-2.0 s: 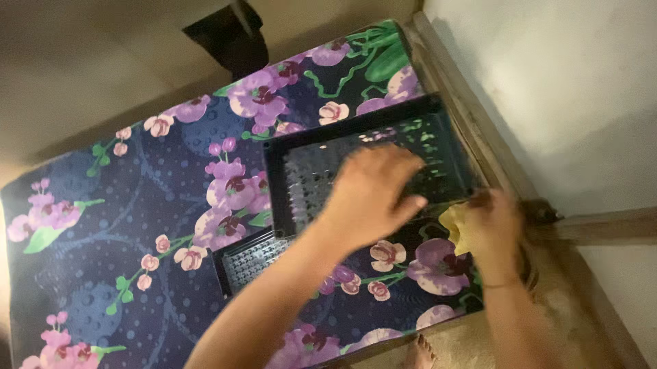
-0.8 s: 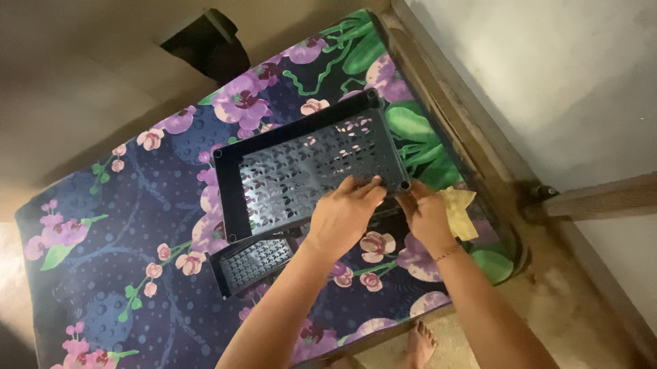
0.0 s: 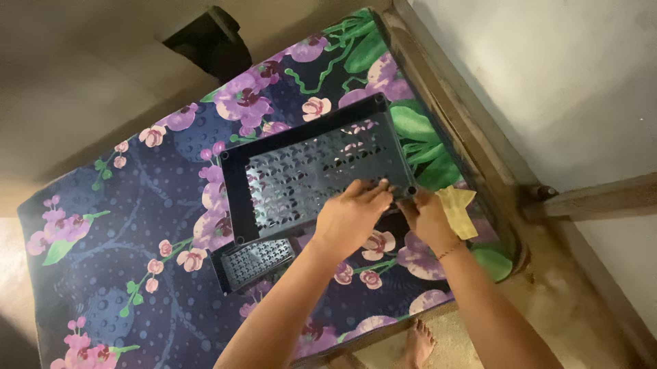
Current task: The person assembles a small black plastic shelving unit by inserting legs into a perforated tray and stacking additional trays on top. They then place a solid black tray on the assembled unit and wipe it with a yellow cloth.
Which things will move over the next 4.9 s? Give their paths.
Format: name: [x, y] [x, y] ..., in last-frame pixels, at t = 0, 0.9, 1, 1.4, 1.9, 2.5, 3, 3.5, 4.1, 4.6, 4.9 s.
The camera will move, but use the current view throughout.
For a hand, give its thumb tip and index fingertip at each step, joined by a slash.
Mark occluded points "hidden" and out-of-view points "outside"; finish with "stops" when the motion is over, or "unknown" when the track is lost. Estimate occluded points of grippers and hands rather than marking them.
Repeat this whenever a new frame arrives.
black plastic tiered shelving unit: [314, 174] [291, 158] [291, 153] [290, 153] [298, 155] [303, 168] [307, 180] [311, 177] [296, 188] stops
left hand: [381, 210]/[384, 199] [365, 184]/[377, 157] [362, 178]/[374, 152] [362, 173]/[372, 148] [376, 182]/[386, 158] [386, 209]/[397, 186] [393, 239]/[408, 216] [365, 254]/[381, 242] [383, 260]/[356, 208] [377, 236]/[375, 192] [377, 236]/[378, 196]
right hand: [402, 202]/[401, 196] [365, 186]/[362, 174] [362, 181]/[359, 174] [359, 175]/[357, 165] [372, 184]/[371, 181] [385, 211]/[383, 202] [409, 131]/[392, 124] [418, 162]/[408, 152] [383, 192]/[374, 178] [390, 192]/[379, 181] [389, 198]/[380, 184]

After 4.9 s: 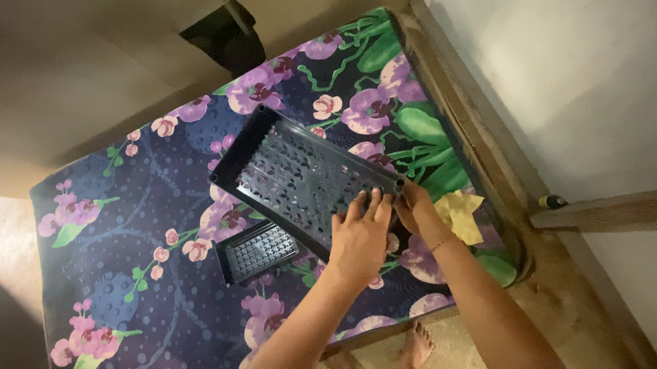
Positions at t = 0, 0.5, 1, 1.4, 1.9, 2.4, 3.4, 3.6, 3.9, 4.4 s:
black plastic tiered shelving unit: [306, 182] [314, 163] [318, 134] [312, 124] [316, 121] [317, 120] [365, 150] [364, 159] [364, 136] [350, 126]
left hand: [381, 235]/[385, 194] [399, 197]/[395, 170] [374, 159]/[381, 131] [376, 134]/[381, 106] [382, 139]/[392, 108] [392, 148]/[399, 120] [288, 194]/[295, 185] [292, 203]/[298, 192] [285, 177]/[295, 166] [306, 189]/[302, 179]
right hand: [395, 197]/[387, 182] [395, 226]/[391, 217] [377, 177]/[372, 174] [378, 154]/[377, 153] [387, 149]/[382, 152] [390, 155]/[390, 149] [463, 141]/[462, 137] [454, 153]/[456, 140] [352, 161]/[366, 138] [293, 180]/[298, 174]

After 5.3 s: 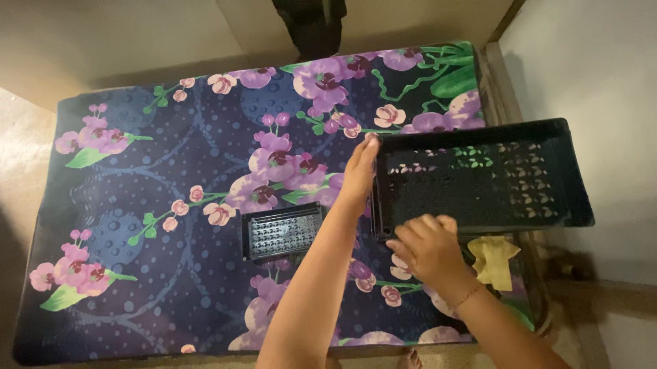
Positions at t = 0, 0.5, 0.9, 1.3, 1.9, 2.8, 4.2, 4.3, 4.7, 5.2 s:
black plastic tiered shelving unit: [474, 181] [469, 194] [453, 194] [452, 189] [456, 185] [445, 190] [445, 194] [444, 197] [461, 207] [461, 207]
left hand: [372, 148]/[375, 142] [374, 160]/[374, 152] [367, 158]/[366, 137] [386, 167]/[367, 138] [410, 180]/[378, 146] [364, 181]/[362, 181] [373, 179]/[349, 149] [350, 180]/[331, 152] [258, 221]/[261, 213] [271, 281]/[272, 278]
right hand: [390, 244]/[399, 235] [434, 238]/[446, 215] [517, 174]/[555, 144] [513, 170]/[551, 143] [512, 172]/[564, 135] [529, 169]/[551, 146] [499, 179]/[534, 147] [503, 177]/[539, 149] [376, 213]/[388, 195] [308, 263]/[308, 260]

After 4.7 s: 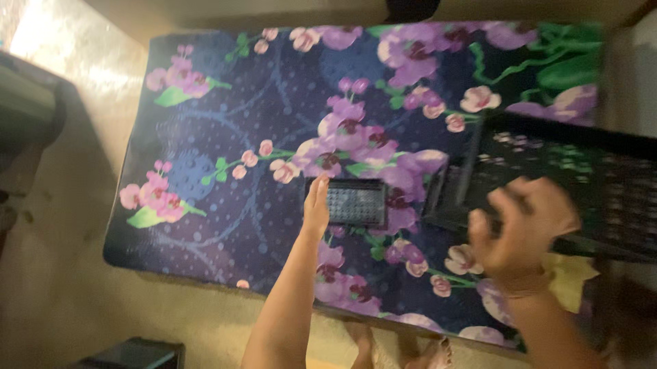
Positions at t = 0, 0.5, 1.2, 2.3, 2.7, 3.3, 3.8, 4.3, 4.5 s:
black plastic tiered shelving unit: [560, 184] [560, 184] [560, 184] [560, 184] [560, 184] [560, 184] [560, 196] [539, 188] [586, 211]
small black plastic clip: hidden hidden [358, 217] [367, 207] [465, 230] outside outside outside outside
small black plastic clip: hidden hidden hidden [352, 203] [447, 229] hidden hidden hidden [593, 169]
left hand: [323, 185]/[326, 177] [320, 240]/[320, 237] [325, 239]/[325, 234] [350, 201]/[356, 195] [455, 228]/[461, 221] [633, 211]/[656, 197] [617, 205]/[640, 192] [612, 203]/[635, 187] [600, 183]/[600, 153]
right hand: [477, 212]/[497, 195] [360, 231]/[360, 228] [348, 222]/[355, 217] [365, 210]/[367, 204] [466, 239]/[466, 229] outside outside [652, 198]/outside [639, 220]/outside

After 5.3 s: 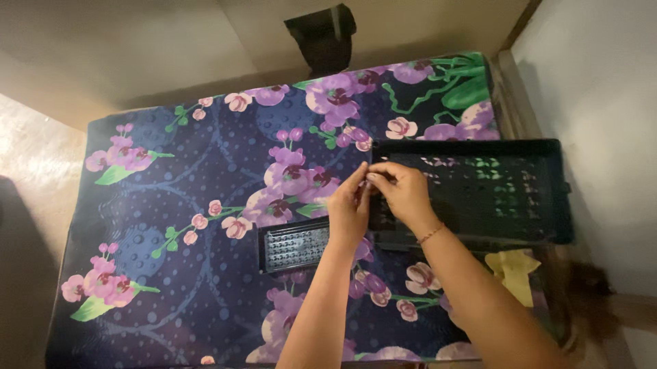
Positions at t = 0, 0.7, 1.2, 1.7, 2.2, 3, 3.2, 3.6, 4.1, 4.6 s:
black plastic tiered shelving unit: [467, 195] [470, 194] [474, 191] [474, 191] [474, 191] [474, 191] [474, 191] [474, 191] [491, 179] [488, 180]
black plastic leg rod: hidden hidden hidden hidden hidden [305, 210] [315, 202] [389, 200] [461, 173] [381, 201]
left hand: [368, 185]/[364, 163] [365, 189]/[367, 175] [357, 206]/[356, 184] [299, 239]/[303, 232] [282, 259]/[284, 253] [283, 243]/[284, 237] [293, 229]/[294, 221] [353, 229]/[342, 199] [380, 219]/[375, 194] [379, 218]/[377, 193]
right hand: [372, 175]/[369, 170] [373, 175]/[382, 174] [371, 169]/[379, 164] [307, 218]/[312, 214] [327, 232]/[325, 223] [305, 221]/[307, 216] [299, 210]/[300, 207] [385, 199]/[384, 196] [397, 197]/[398, 195] [364, 210]/[369, 207]

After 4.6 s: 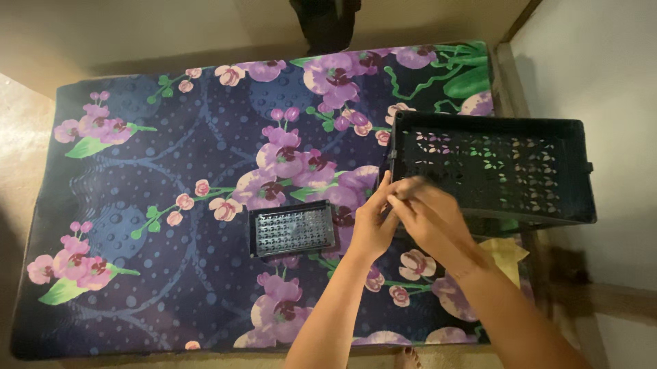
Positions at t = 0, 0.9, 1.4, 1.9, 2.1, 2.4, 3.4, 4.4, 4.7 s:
black plastic tiered shelving unit: [491, 172] [473, 184] [459, 188] [440, 182] [432, 179] [411, 163] [424, 161] [363, 146] [363, 146]
black plastic leg rod: [413, 189] hidden hidden [366, 179] [356, 174] [340, 168] [344, 163] hidden hidden
left hand: [399, 208]/[400, 180] [405, 221]/[399, 191] [392, 189]/[393, 185] [386, 174]/[378, 197] [370, 161]/[369, 180] [347, 144]/[352, 164] [363, 169]/[356, 167] [261, 242]/[263, 236] [261, 245]/[263, 238]
right hand: [393, 199]/[397, 196] [434, 159]/[440, 194] [402, 181]/[404, 188] [534, 196]/[540, 195] [524, 178]/[523, 182] [496, 161]/[488, 167] [494, 149]/[520, 142] [329, 219]/[326, 209] [324, 212]/[324, 204]

